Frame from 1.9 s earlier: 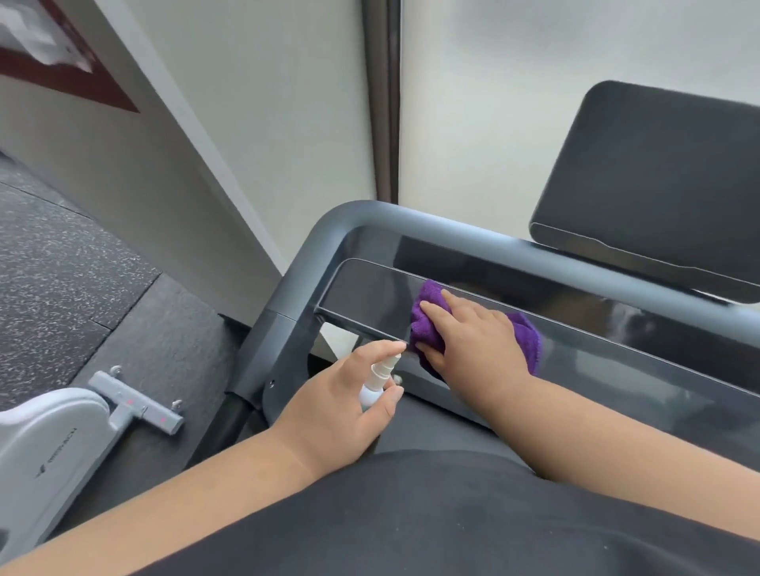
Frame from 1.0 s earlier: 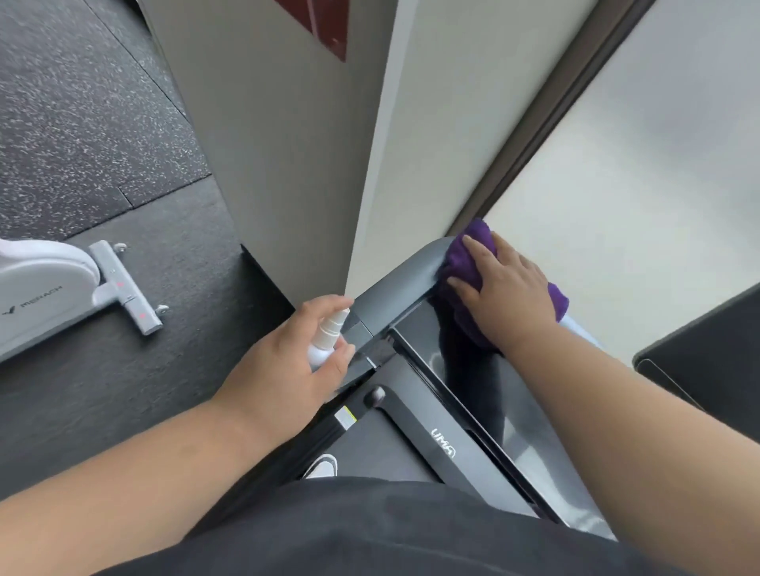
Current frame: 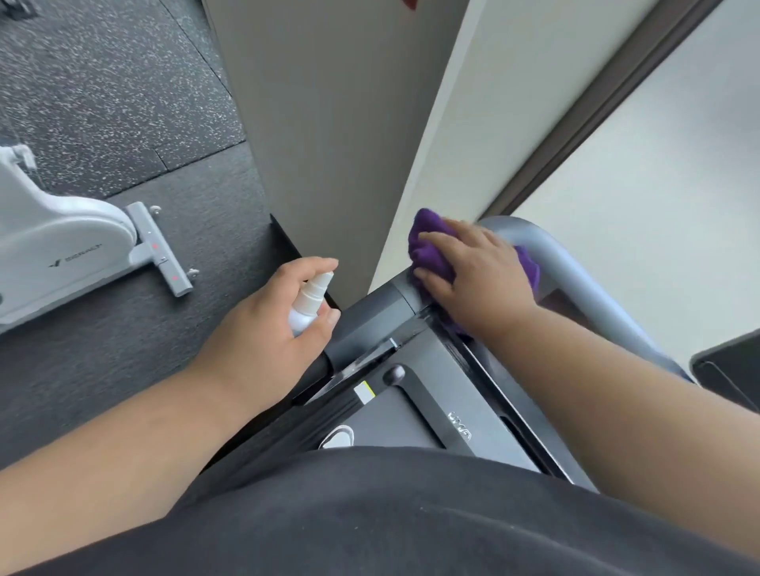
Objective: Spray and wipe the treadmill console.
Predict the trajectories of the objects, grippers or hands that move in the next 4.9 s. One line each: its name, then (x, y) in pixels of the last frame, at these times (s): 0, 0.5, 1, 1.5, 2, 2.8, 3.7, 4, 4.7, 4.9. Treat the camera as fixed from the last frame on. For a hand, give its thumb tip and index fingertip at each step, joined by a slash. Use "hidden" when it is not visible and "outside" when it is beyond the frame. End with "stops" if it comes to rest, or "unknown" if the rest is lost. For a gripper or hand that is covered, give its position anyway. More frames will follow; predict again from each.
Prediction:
purple cleaning cloth: (454, 255) (374, 317) (548, 263) (478, 323) (530, 385) (576, 404) (501, 255) (388, 305) (358, 328) (371, 315)
small white spray bottle: (306, 308) (307, 309) (329, 314) (377, 302) hidden hidden (380, 325) (321, 312) (296, 304) (310, 295)
left hand: (333, 315)/(336, 271) (333, 317)/(342, 272) (354, 323)/(367, 279) (379, 307)/(395, 280) (453, 248)/(469, 227) (560, 254)/(576, 229) (391, 333)/(395, 265) (333, 318)/(338, 261) (306, 313)/(310, 256) (322, 302)/(329, 248)
right hand: (418, 270)/(422, 239) (340, 347)/(338, 300) (542, 240)/(552, 231) (469, 318)/(487, 275) (521, 387)/(532, 344) (558, 412)/(575, 370) (474, 246)/(483, 210) (364, 337)/(364, 291) (332, 353)/(336, 308) (352, 338)/(355, 291)

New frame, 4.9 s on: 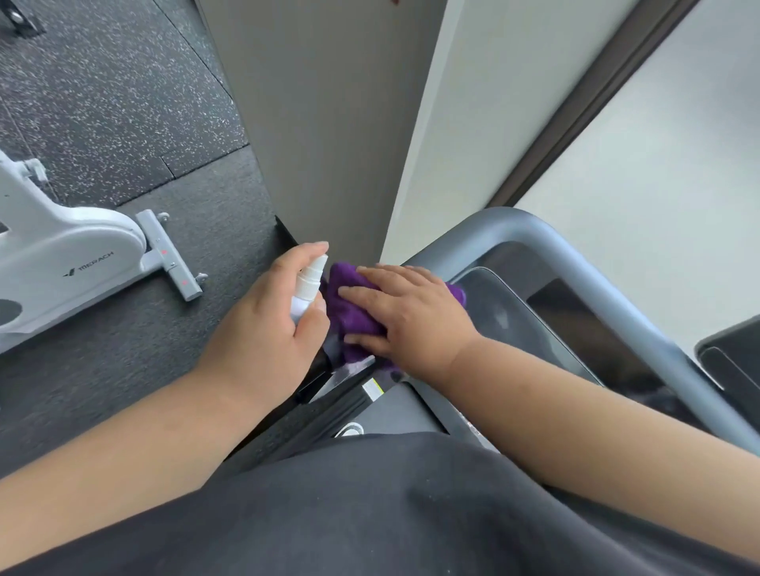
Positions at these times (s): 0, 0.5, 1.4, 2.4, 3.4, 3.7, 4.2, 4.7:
purple cleaning cloth: (368, 311) (399, 288) (456, 245) (389, 362) (714, 548) (691, 545) outside outside
small white spray bottle: (304, 293) (341, 296) (398, 277) (381, 293) (724, 411) (729, 426) outside (740, 449)
left hand: (316, 301)/(322, 247) (351, 301)/(362, 252) (413, 286)/(434, 234) (393, 304)/(421, 253) (722, 420)/outside (717, 430)/(757, 418) outside (741, 457)/outside
right hand: (350, 335)/(352, 289) (368, 300)/(373, 268) (438, 242)/(446, 217) (373, 375)/(374, 322) (680, 551)/(696, 509) (651, 565)/(670, 511) outside/(697, 549) outside/(702, 543)

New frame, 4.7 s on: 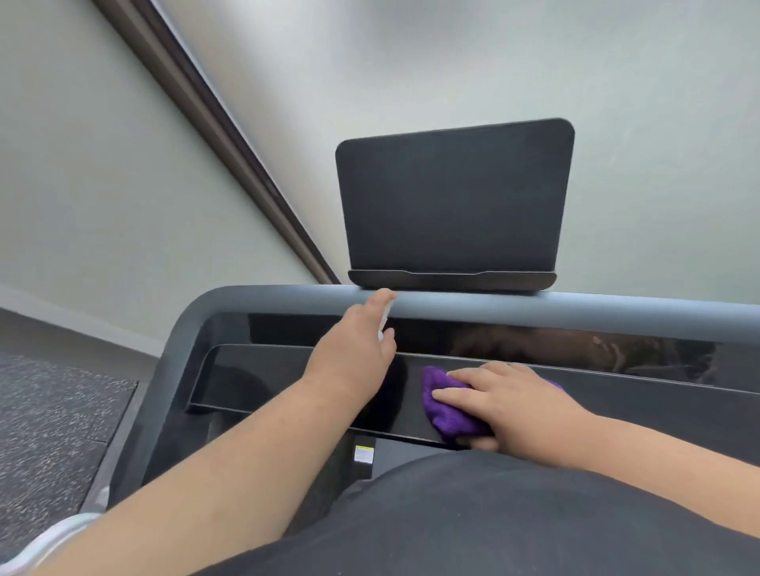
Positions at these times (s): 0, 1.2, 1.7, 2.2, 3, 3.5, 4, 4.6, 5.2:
purple cleaning cloth: (461, 405) (449, 327) (303, 303) (338, 314) (259, 303) (299, 306) (335, 308) (532, 329) (528, 345)
small white spray bottle: (384, 323) (361, 380) (269, 371) (236, 365) (194, 378) (215, 363) (292, 356) (451, 367) (438, 360)
left hand: (389, 326)/(389, 286) (375, 383)/(371, 340) (287, 375)/(280, 332) (251, 371)/(252, 329) (211, 382)/(207, 340) (231, 368)/(229, 327) (310, 365)/(312, 321) (466, 382)/(480, 333) (450, 377)/(470, 327)
right hand: (462, 444)/(437, 394) (427, 351)/(432, 308) (278, 326)/(275, 277) (317, 336)/(322, 290) (237, 321)/(235, 274) (284, 331)/(280, 284) (323, 341)/(308, 287) (526, 362)/(521, 302) (512, 351)/(538, 300)

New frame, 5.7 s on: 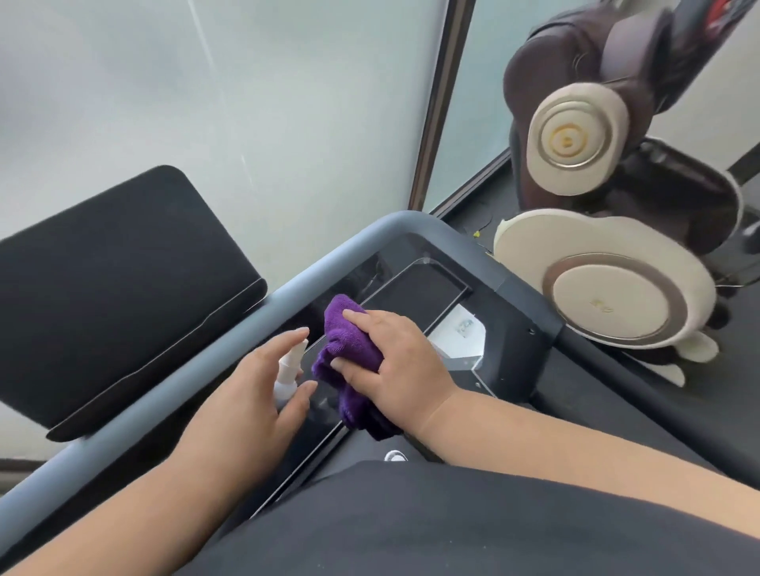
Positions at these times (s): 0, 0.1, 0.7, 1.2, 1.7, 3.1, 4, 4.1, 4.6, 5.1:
purple cleaning cloth: (351, 359) (386, 339) (415, 224) (328, 283) (387, 234) (489, 281) (518, 297) (503, 288) (408, 231) (337, 292)
small white spray bottle: (286, 378) (309, 361) (403, 274) (357, 282) (361, 285) (440, 263) (450, 269) (444, 269) (397, 295) (385, 303)
left hand: (315, 387)/(308, 332) (338, 373)/(340, 322) (419, 283)/(414, 238) (371, 290)/(353, 240) (378, 297)/(370, 245) (453, 272)/(455, 233) (463, 281)/(463, 242) (456, 282)/(457, 242) (412, 305)/(402, 257) (404, 306)/(389, 264)
right hand: (335, 361)/(345, 313) (371, 339)/(382, 295) (408, 240)/(408, 203) (330, 312)/(292, 280) (378, 234)/(377, 202) (477, 274)/(478, 238) (506, 300)/(510, 261) (489, 289)/(495, 250) (399, 233)/(389, 205) (348, 330)/(315, 297)

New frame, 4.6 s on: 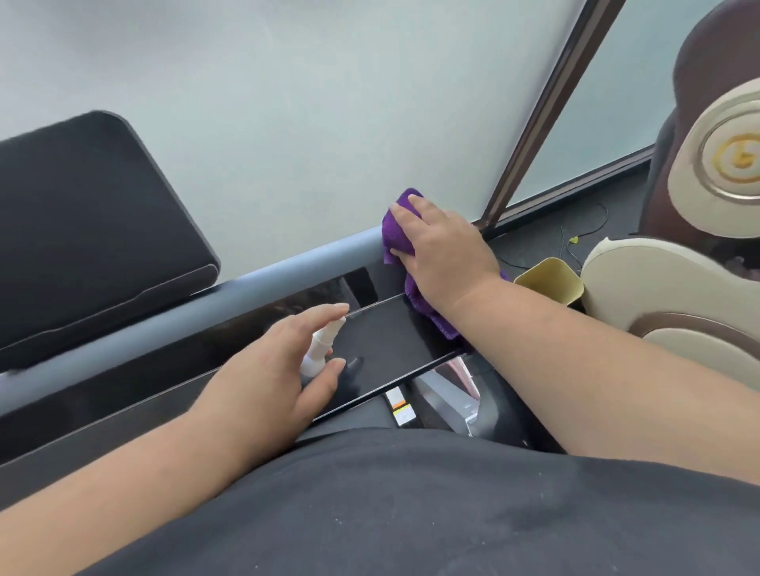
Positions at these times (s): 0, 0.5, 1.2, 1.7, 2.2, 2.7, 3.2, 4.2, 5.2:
purple cleaning cloth: (412, 249) (300, 299) (307, 275) (358, 273) (343, 373) (341, 373) (353, 378) (518, 358) (475, 315)
small white spray bottle: (317, 354) (279, 370) (285, 376) (248, 317) (324, 293) (383, 276) (430, 261) (403, 327) (350, 372)
left hand: (341, 367)/(340, 307) (309, 378)/(305, 316) (316, 387)/(314, 330) (276, 318)/(261, 265) (304, 276)/(314, 251) (380, 251)/(400, 217) (426, 269)/(446, 237) (421, 336)/(435, 293) (369, 376)/(375, 329)
right hand: (397, 250)/(398, 210) (299, 346)/(270, 299) (319, 295)/(293, 244) (350, 290)/(351, 245) (327, 415)/(306, 377) (324, 412)/(306, 371) (344, 420)/(320, 381) (499, 367)/(527, 308) (463, 314)/(470, 263)

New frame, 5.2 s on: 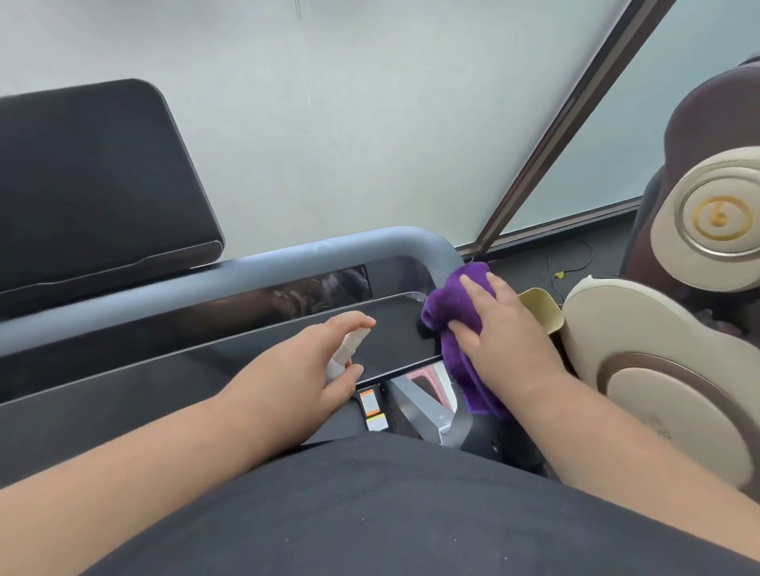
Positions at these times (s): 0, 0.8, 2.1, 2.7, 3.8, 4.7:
purple cleaning cloth: (463, 323) (470, 353) (414, 289) (341, 259) (406, 248) (403, 252)
small white spray bottle: (342, 357) (391, 345) (336, 326) (274, 320) (299, 328) (352, 331)
left hand: (360, 364)/(371, 319) (408, 355)/(428, 312) (361, 336)/(373, 279) (300, 329)/(298, 273) (325, 339)/(326, 282) (371, 343)/(382, 289)
right hand: (453, 321)/(464, 275) (454, 375)/(472, 313) (404, 317)/(414, 261) (335, 264)/(338, 221) (402, 239)/(411, 201) (391, 261)/(403, 217)

